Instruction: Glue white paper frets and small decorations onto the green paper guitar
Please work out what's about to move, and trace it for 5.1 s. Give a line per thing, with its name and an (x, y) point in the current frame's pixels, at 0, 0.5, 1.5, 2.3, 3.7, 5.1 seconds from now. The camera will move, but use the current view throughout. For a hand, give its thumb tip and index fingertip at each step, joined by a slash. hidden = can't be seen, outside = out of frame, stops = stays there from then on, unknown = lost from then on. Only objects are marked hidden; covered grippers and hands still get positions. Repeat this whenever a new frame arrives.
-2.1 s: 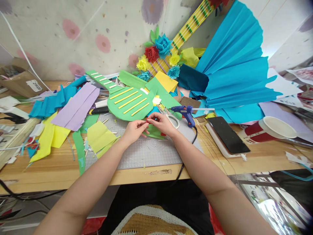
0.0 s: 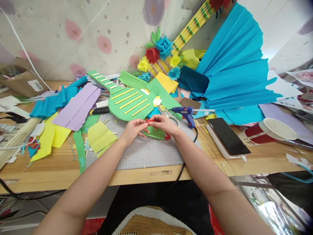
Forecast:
left hand: (150, 124)/(147, 125) (150, 124)/(147, 125) (148, 121)/(148, 124) (150, 123)/(147, 123) (147, 120)/(146, 120) (146, 119)/(144, 121)
right hand: (148, 124)/(150, 124) (149, 123)/(152, 124) (147, 123)/(151, 123) (149, 123)/(151, 123) (150, 116)/(152, 119) (147, 120)/(151, 109)

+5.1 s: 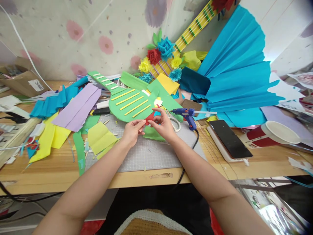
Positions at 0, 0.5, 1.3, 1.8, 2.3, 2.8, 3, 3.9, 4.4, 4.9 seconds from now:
right hand: (148, 121)/(152, 111) (146, 123)/(152, 110) (145, 127)/(150, 110) (147, 123)/(147, 123) (148, 122)/(148, 124) (148, 124)/(149, 124) (148, 123)/(149, 123) (147, 120)/(154, 109) (147, 121)/(155, 112) (156, 119)/(158, 115)

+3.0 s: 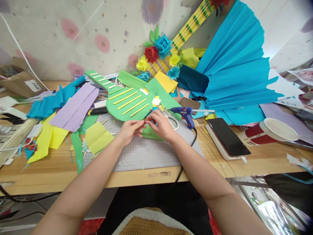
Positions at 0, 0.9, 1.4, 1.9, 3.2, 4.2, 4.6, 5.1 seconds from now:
red crepe paper strip: (146, 121) (146, 115) (146, 115) (144, 113) (125, 108) stops
white-handled scissors: (170, 119) (170, 119) (170, 119) hidden (158, 115) (145, 123) stops
small green paper rectangle: (152, 133) (152, 133) (152, 133) (152, 133) (152, 133) (153, 144) stops
left hand: (145, 122)/(146, 124) (144, 119)/(144, 118) (145, 122)/(144, 119) (141, 118)/(140, 118) (128, 111)/(128, 112) (131, 111)/(130, 114) stops
right hand: (146, 122)/(147, 122) (144, 119)/(152, 108) (145, 120)/(152, 111) (153, 118)/(156, 114) (153, 115)/(159, 117) (139, 126)/(147, 131) stops

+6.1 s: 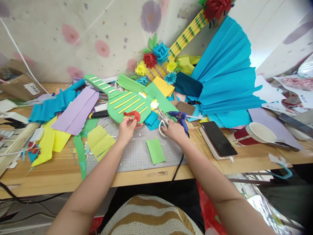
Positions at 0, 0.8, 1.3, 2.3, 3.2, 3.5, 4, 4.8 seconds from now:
left hand: (138, 119)/(135, 120) (143, 123)/(141, 123) (140, 120)/(140, 122) (143, 123)/(143, 123) (144, 124)/(144, 125) (143, 122)/(142, 123) stops
right hand: (161, 126)/(169, 124) (142, 123)/(149, 117) (145, 122)/(150, 115) (144, 123)/(143, 115) (144, 123)/(142, 115) (143, 122)/(141, 115) (141, 123)/(144, 113) (142, 123)/(149, 115)

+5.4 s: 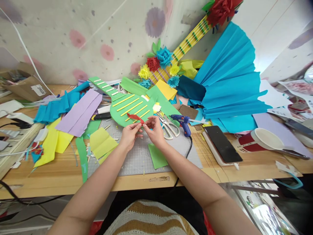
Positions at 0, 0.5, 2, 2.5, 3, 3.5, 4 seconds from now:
red crepe paper strip: (135, 117) (135, 116) (140, 125) (144, 124) stops
right hand: (143, 124)/(148, 119) (143, 122)/(147, 119) (143, 125)/(144, 124) (143, 128)/(143, 120) (142, 128)/(141, 119) (142, 126)/(144, 121) (141, 126)/(143, 121)

